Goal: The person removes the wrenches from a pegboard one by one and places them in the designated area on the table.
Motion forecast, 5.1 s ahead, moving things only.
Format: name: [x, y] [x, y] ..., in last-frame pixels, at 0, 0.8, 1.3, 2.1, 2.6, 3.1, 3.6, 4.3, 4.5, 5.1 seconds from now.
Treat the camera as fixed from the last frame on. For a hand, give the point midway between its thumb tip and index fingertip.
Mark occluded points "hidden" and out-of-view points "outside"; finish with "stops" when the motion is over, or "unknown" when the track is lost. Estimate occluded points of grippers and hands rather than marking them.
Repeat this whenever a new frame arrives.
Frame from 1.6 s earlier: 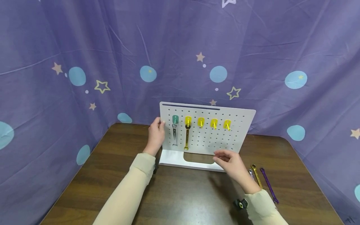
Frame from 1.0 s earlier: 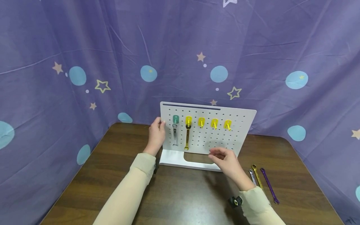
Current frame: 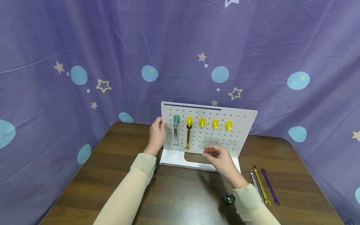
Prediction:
gold combination wrench: [188, 137] [188, 137] [188, 137] [188, 137] [188, 137] [188, 138] [188, 140] [189, 143] [190, 145] [188, 146]
right hand: [199, 152] [194, 147] [190, 143] [188, 141] [185, 139] [183, 138] [184, 140] [184, 142] stops

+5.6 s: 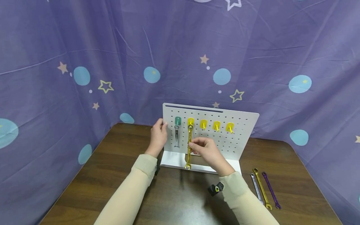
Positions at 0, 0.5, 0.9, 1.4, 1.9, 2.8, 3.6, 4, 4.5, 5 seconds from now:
gold combination wrench: [189, 147] [189, 146] [191, 147] [194, 149] [197, 151] [202, 154] [209, 158] [212, 159] [216, 160] [217, 160]
right hand: [185, 144] [185, 144] [186, 145] [189, 148] [192, 149] [197, 153] [205, 156] [208, 157] [212, 159] [213, 158]

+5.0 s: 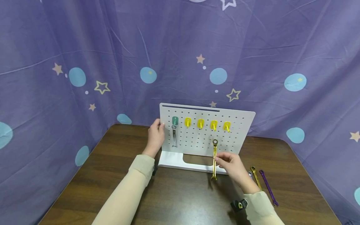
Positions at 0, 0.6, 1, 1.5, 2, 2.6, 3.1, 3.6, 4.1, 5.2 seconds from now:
gold combination wrench: [214, 159] [219, 161] [221, 162] [224, 163] [227, 164] [230, 165] [235, 167] [240, 168] [244, 170] [252, 172]
right hand: [211, 157] [215, 159] [217, 160] [220, 161] [223, 162] [226, 162] [231, 163] [236, 165] [240, 166] [248, 169]

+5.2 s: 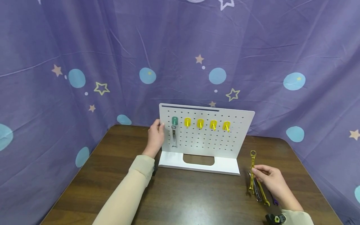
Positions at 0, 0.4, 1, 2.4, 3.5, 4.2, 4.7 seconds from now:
gold combination wrench: [252, 171] [257, 173] [262, 174] [271, 179] [275, 183] [276, 185] [276, 186]
right hand: [248, 168] [252, 169] [257, 170] [267, 175] [269, 179] [270, 181] [271, 182]

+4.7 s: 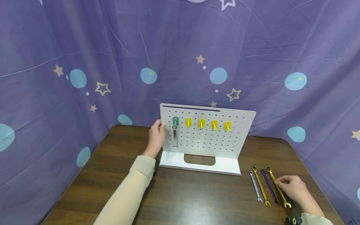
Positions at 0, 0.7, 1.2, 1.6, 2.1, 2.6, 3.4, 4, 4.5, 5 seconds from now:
right hand: [272, 182] [274, 177] [270, 172] [263, 170] [251, 167] [242, 165] [222, 160] [210, 156] [193, 150] [176, 140]

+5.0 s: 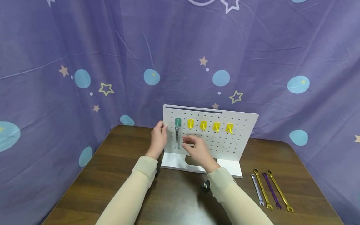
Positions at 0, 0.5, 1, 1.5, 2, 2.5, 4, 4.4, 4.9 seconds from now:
silver combination wrench: [177, 137] [177, 143] [176, 148] [180, 149] [197, 153] [210, 158] [233, 164] [243, 166] [252, 168]
right hand: [178, 141] [172, 143] [171, 145] [175, 148] [191, 153] [204, 157] [229, 163] [239, 165] [247, 166]

